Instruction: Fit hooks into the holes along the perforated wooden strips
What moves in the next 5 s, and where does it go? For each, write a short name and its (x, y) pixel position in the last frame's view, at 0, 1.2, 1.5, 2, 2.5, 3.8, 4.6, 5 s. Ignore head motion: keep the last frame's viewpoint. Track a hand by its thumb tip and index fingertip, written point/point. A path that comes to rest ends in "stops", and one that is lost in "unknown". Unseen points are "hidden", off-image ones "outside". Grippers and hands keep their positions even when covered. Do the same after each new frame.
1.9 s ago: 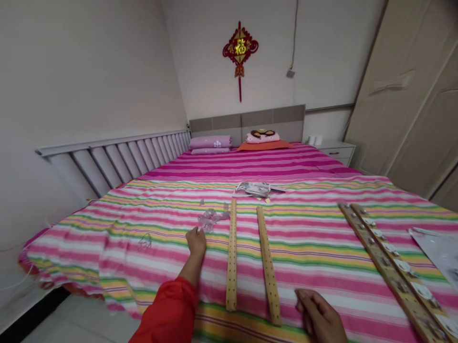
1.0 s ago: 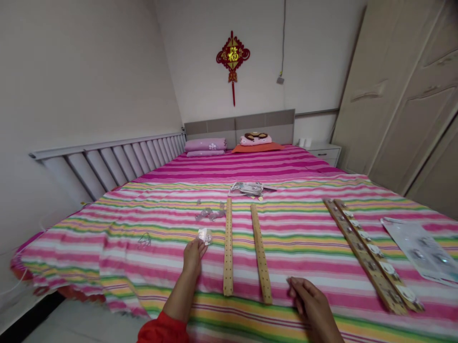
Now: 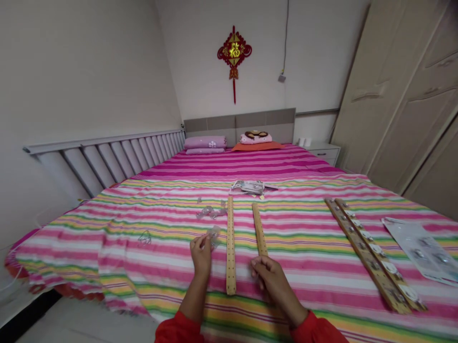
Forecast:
clear adhesive hook: (213, 234) (277, 295) (279, 304) (271, 279) (271, 285) (272, 289) stops
left hand: (209, 234)/(209, 234) (261, 305)/(267, 296) (270, 293)/(269, 295) (269, 274)/(265, 279) (270, 278)/(264, 282) (270, 264)/(266, 287) (266, 266)/(261, 285) (242, 260)/(241, 269)
right hand: (250, 257)/(253, 268) (285, 284)/(289, 299) (285, 294)/(288, 306) (274, 267)/(276, 272) (272, 271)/(275, 277) (280, 282)/(275, 297) (273, 288)/(272, 301) (283, 287)/(285, 301)

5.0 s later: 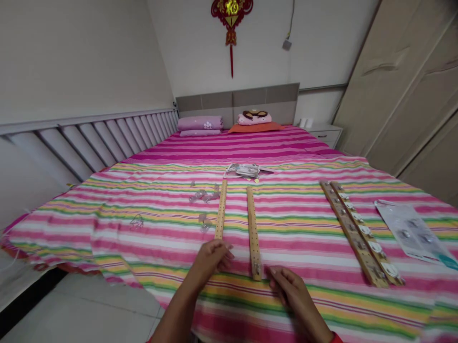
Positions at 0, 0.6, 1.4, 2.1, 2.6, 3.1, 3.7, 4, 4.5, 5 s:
clear adhesive hook: (206, 225) (204, 225) (233, 235) (260, 244) (262, 245) (258, 254) (256, 249) stops
left hand: (230, 243)/(230, 251) (204, 228)/(204, 231) (222, 242)/(230, 237) (253, 260)/(256, 254) (255, 250)/(254, 253) (255, 251)/(251, 255) (255, 237)/(252, 243) (253, 238)/(253, 238) (250, 235)/(250, 243) (255, 245)/(256, 243)
right hand: (270, 267)/(271, 278) (270, 258)/(271, 267) (256, 242)/(255, 255) (267, 243)/(267, 254) (271, 246)/(271, 256) (269, 248)/(269, 259) (261, 253)/(265, 258) (263, 249)/(266, 255) (265, 244)/(268, 249) (259, 241)/(258, 241)

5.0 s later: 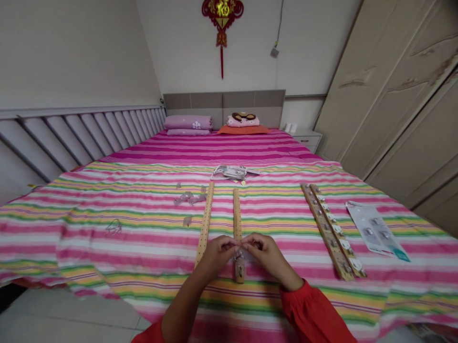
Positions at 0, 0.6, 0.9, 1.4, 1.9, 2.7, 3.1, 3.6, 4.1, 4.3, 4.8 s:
clear adhesive hook: (240, 252) (240, 248) (240, 248) (239, 242) (239, 245) stops
clear adhesive hook: (188, 221) (188, 221) (188, 221) (188, 221) (188, 221) (188, 221) (188, 221) (186, 221) (189, 221) (190, 222) (228, 239)
left hand: (239, 248)/(240, 246) (239, 247)/(236, 251) (238, 244)/(235, 247) (236, 240)/(234, 242) (235, 243)/(234, 245) (235, 246)/(238, 237) (235, 247)/(240, 239) (184, 228)/(188, 223) unknown
right hand: (242, 244)/(241, 244) (245, 245)/(248, 253) (243, 241)/(247, 249) (242, 236)/(247, 245) (240, 238)/(246, 246) (241, 237)/(249, 247) (241, 235)/(249, 247) (243, 233)/(247, 247) (244, 233)/(247, 247) (245, 233)/(248, 247) (247, 235)/(246, 236)

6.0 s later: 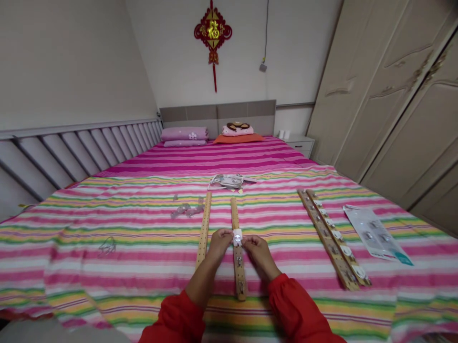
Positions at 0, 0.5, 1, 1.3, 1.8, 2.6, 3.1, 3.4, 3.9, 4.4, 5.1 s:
clear adhesive hook: hidden hidden hidden hidden hidden (184, 208) (184, 211) (191, 217) (234, 228) (237, 224) (236, 224)
left hand: (235, 234)/(234, 234) (234, 236)/(233, 236) (235, 235)/(234, 236) (235, 236)/(232, 236) (234, 236)/(231, 238) (190, 213)/(192, 211) (183, 215)/(182, 216) (190, 226)/(188, 224) (234, 232)/(231, 233) (235, 223)/(233, 226) (233, 225)/(232, 227)
right hand: (241, 240)/(242, 240) (240, 240)/(243, 242) (240, 240)/(243, 241) (240, 240)/(243, 242) (240, 242)/(243, 242) (244, 236)/(248, 247) (244, 236)/(248, 248) (244, 236)/(248, 246) (244, 232)/(243, 237) (240, 225)/(242, 230) (238, 225)/(243, 231)

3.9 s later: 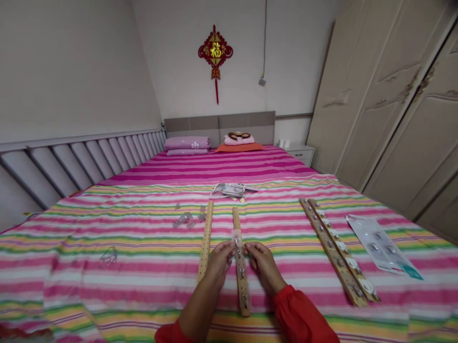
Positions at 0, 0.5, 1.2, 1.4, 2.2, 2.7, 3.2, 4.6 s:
clear adhesive hook: hidden hidden hidden hidden hidden hidden (186, 219) (247, 237)
left hand: (237, 242)/(233, 243) (238, 233)/(236, 236) (236, 235)/(235, 237) (235, 235)/(235, 237) (237, 233)/(233, 237) (237, 233)/(233, 235) (192, 223)/(188, 224) (245, 234)/(242, 231)
right hand: (247, 242)/(246, 248) (243, 235)/(245, 240) (241, 235)/(245, 241) (241, 235)/(245, 241) (240, 236)/(245, 240) (239, 238)/(244, 240) (244, 232)/(247, 243) (251, 236)/(251, 238)

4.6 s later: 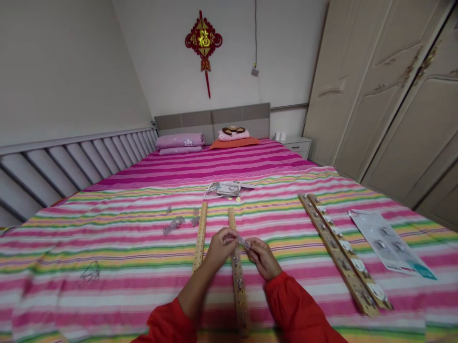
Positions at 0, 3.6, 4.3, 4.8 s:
clear adhesive hook: (243, 243) (233, 229) stops
clear adhesive hook: hidden hidden (182, 224) (190, 231)
right hand: (247, 241)/(247, 243) (240, 223)/(242, 234) (239, 224)/(242, 235) (220, 224)/(221, 227)

